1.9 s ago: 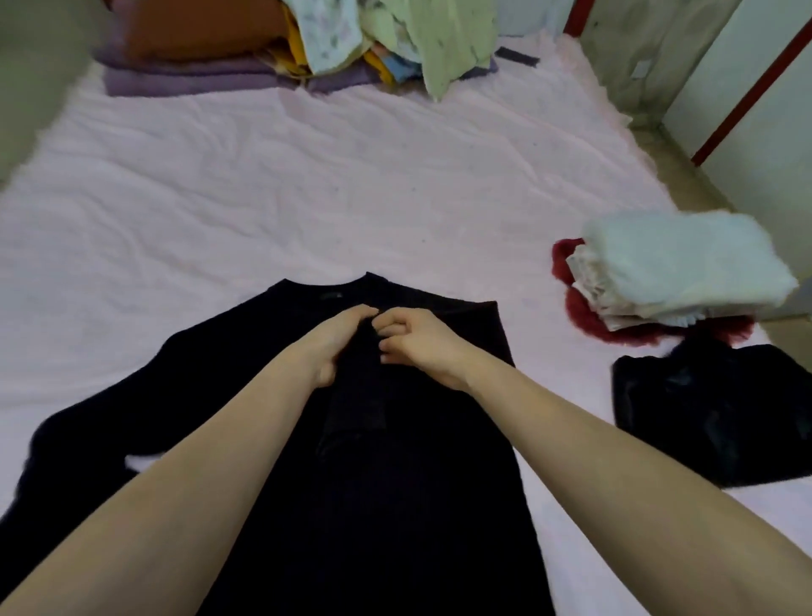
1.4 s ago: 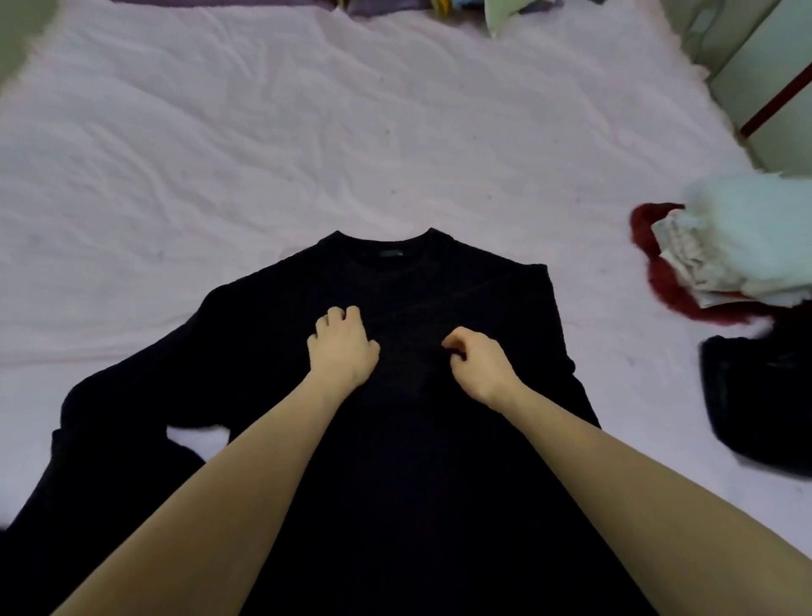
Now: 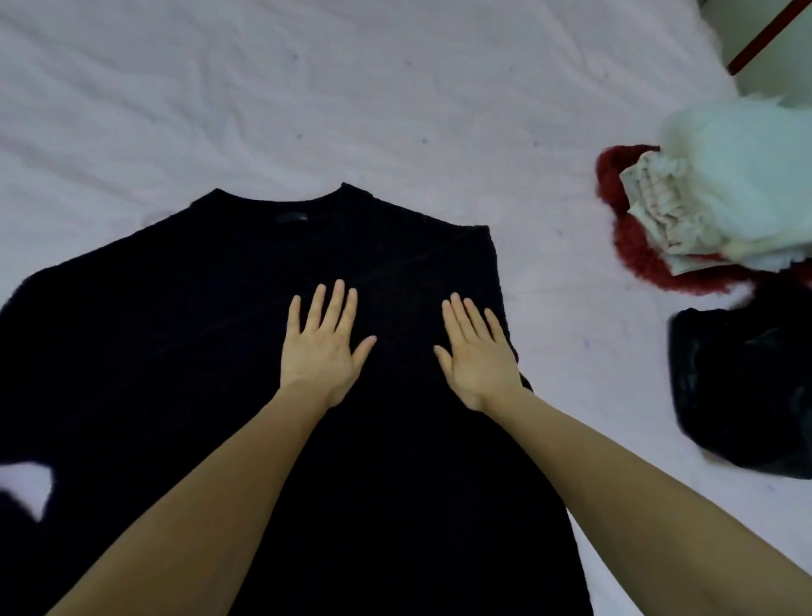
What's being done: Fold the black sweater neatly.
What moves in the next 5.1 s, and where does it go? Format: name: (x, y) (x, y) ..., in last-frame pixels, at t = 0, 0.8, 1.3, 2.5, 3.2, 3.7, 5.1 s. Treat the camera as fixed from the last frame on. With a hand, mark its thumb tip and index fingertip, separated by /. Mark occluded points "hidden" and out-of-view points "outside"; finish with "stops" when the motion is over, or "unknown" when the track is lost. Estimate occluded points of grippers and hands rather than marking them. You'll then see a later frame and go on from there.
black crew-neck sweater: (368, 457) (234, 504) (33, 537) outside outside (267, 472) (317, 427)
left hand: (371, 334)/(348, 286) (111, 439)/(107, 433) outside outside outside (194, 408)/(199, 310) (288, 353)/(313, 288)
right hand: (441, 340)/(453, 300) (117, 458)/(104, 396) outside outside outside (262, 326)/(299, 301) (356, 280)/(359, 241)

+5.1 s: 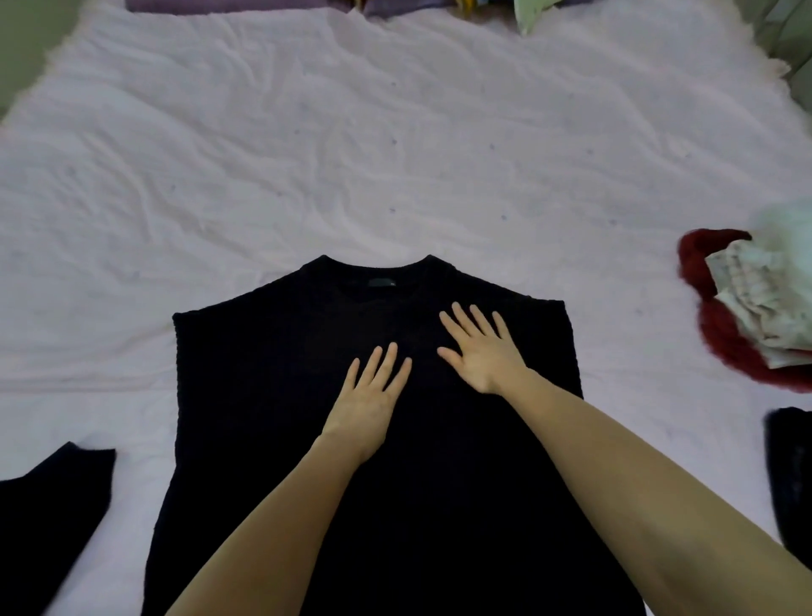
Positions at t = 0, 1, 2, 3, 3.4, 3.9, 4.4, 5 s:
black crew-neck sweater: (400, 483) (354, 464) (404, 476) outside outside outside hidden hidden
left hand: (375, 406)/(404, 349) (213, 310)/(217, 306) (408, 391)/(393, 338) outside outside outside unknown
right hand: (441, 344)/(445, 308) (337, 301)/(342, 292) (459, 304)/(464, 270) outside outside outside unknown

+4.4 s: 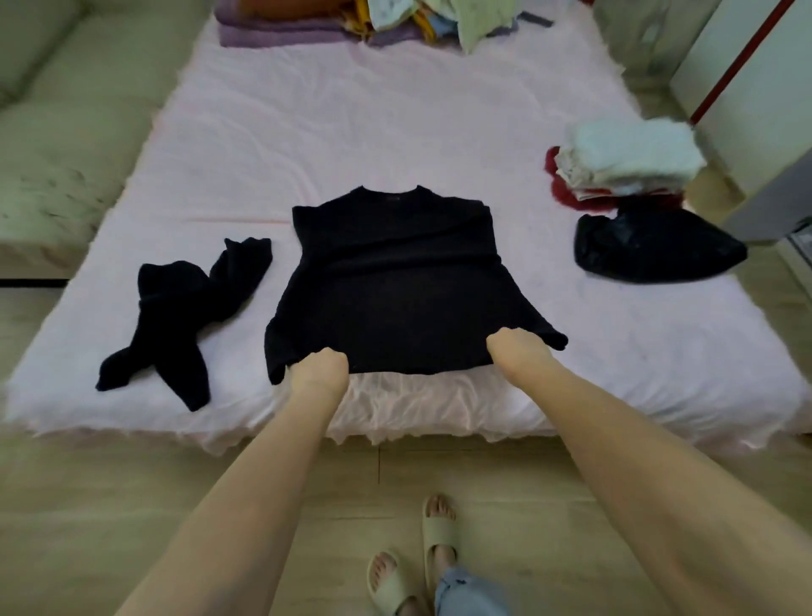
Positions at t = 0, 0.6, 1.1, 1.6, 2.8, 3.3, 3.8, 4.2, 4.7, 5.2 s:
black crew-neck sweater: (403, 286) (391, 299) (405, 277) (404, 279) (394, 263) (400, 272) (395, 271) (391, 280) (398, 270) (431, 132)
left hand: (318, 373)/(331, 383) (288, 356)/(306, 358) (324, 232)/(330, 230) (343, 223)/(341, 214) (441, 243)/(432, 220) (380, 229)/(376, 218) (294, 238)/(293, 238) (365, 233)/(359, 206) (369, 233)/(359, 230) (403, 100)/(392, 90)
right hand: (522, 355)/(507, 364) (518, 344)/(510, 347) (466, 221)/(468, 221) (446, 217)/(451, 217) (485, 231)/(487, 235) (416, 232)/(412, 221) (351, 238)/(351, 222) (405, 233)/(411, 214) (424, 239)/(421, 238) (474, 116)/(477, 101)

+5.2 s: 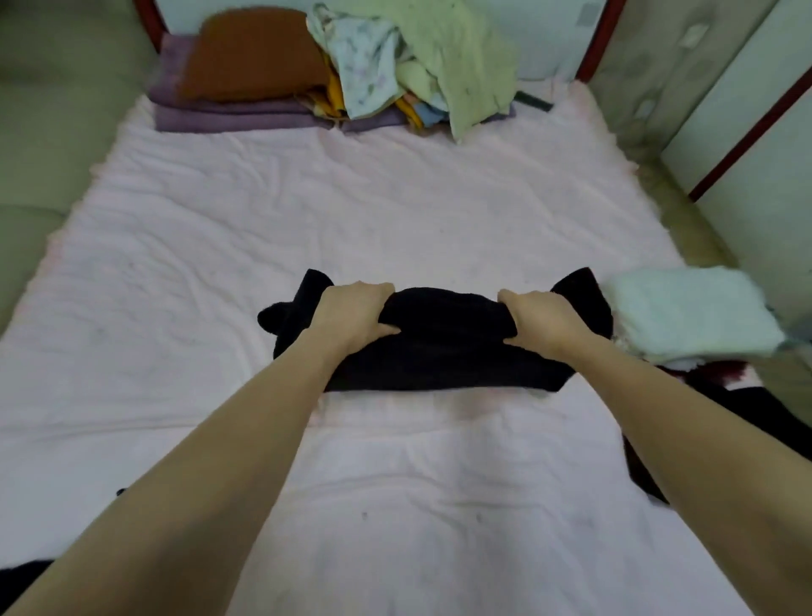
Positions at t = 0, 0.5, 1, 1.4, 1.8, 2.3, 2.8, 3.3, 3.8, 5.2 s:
black crew-neck sweater: (438, 337) (472, 384) (469, 425) (474, 426) (487, 433) (489, 431) (506, 429) (524, 428) (525, 444) (525, 455)
left hand: (400, 322)/(383, 308) (423, 436)/(441, 421) (449, 460)/(452, 433) (407, 438)/(406, 427) (363, 421)/(354, 430) (374, 420)/(370, 397) (439, 410)/(423, 366) (564, 421)/(553, 369) (572, 406)/(566, 382) (522, 389)/(474, 365)
right hand: (506, 335)/(511, 314) (560, 450)/(540, 430) (516, 458)/(517, 432) (482, 475)/(493, 448) (384, 439)/(398, 407) (426, 383)/(443, 362) (464, 392)/(471, 383) (563, 362)/(546, 367) (592, 400)/(594, 394) (501, 345)/(503, 333)

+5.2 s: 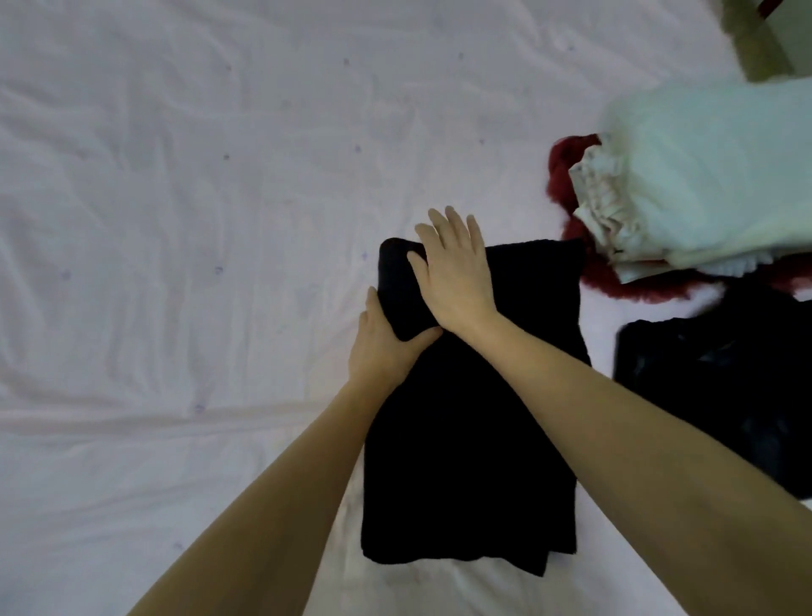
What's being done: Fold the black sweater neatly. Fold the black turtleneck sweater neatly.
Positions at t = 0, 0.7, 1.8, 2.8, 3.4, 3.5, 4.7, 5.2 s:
black crew-neck sweater: (472, 406) (478, 400) (469, 275) stops
left hand: (448, 325)/(381, 286) (430, 289)/(408, 305) (282, 432)/(271, 403) outside unknown
right hand: (415, 251)/(425, 230) (530, 299)/(544, 324) (300, 398)/(313, 376) outside unknown

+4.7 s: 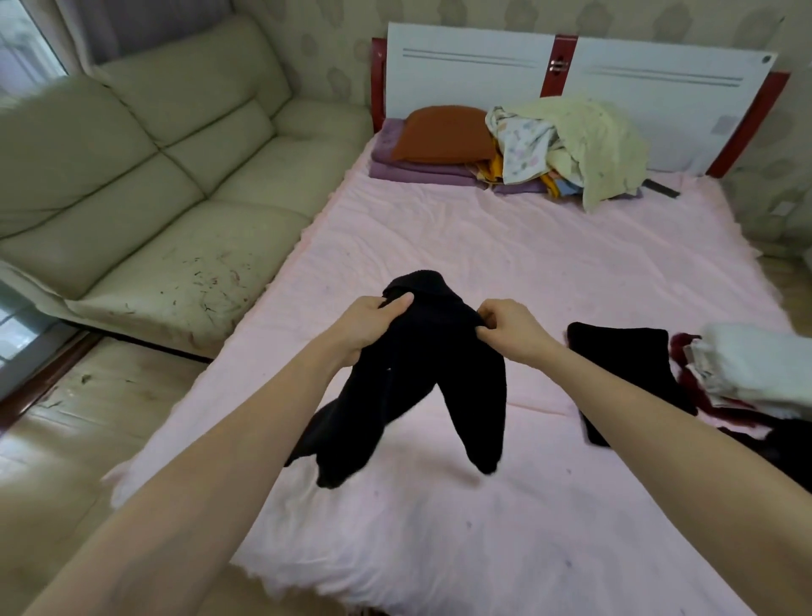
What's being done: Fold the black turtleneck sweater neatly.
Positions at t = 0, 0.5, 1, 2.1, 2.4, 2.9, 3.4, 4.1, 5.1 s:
black turtleneck sweater: (406, 356) (421, 320) (488, 393) (416, 434) (357, 447) (345, 571) (416, 470) (433, 423) (423, 443)
left hand: (415, 296)/(413, 324) (341, 283)/(340, 293) (446, 267)/(445, 311) (376, 340)/(371, 346) (325, 375)/(300, 385) (336, 443)/(331, 449) (397, 398)/(392, 404) (422, 392)/(418, 369) (362, 474)/(361, 478)
right hand: (480, 331)/(479, 330) (487, 274)/(490, 279) (472, 286)/(489, 301) (460, 367)/(450, 364) (431, 432)/(423, 437) (458, 479)/(451, 496) (479, 416)/(481, 425) (459, 387)/(469, 371) (475, 508)/(477, 520)

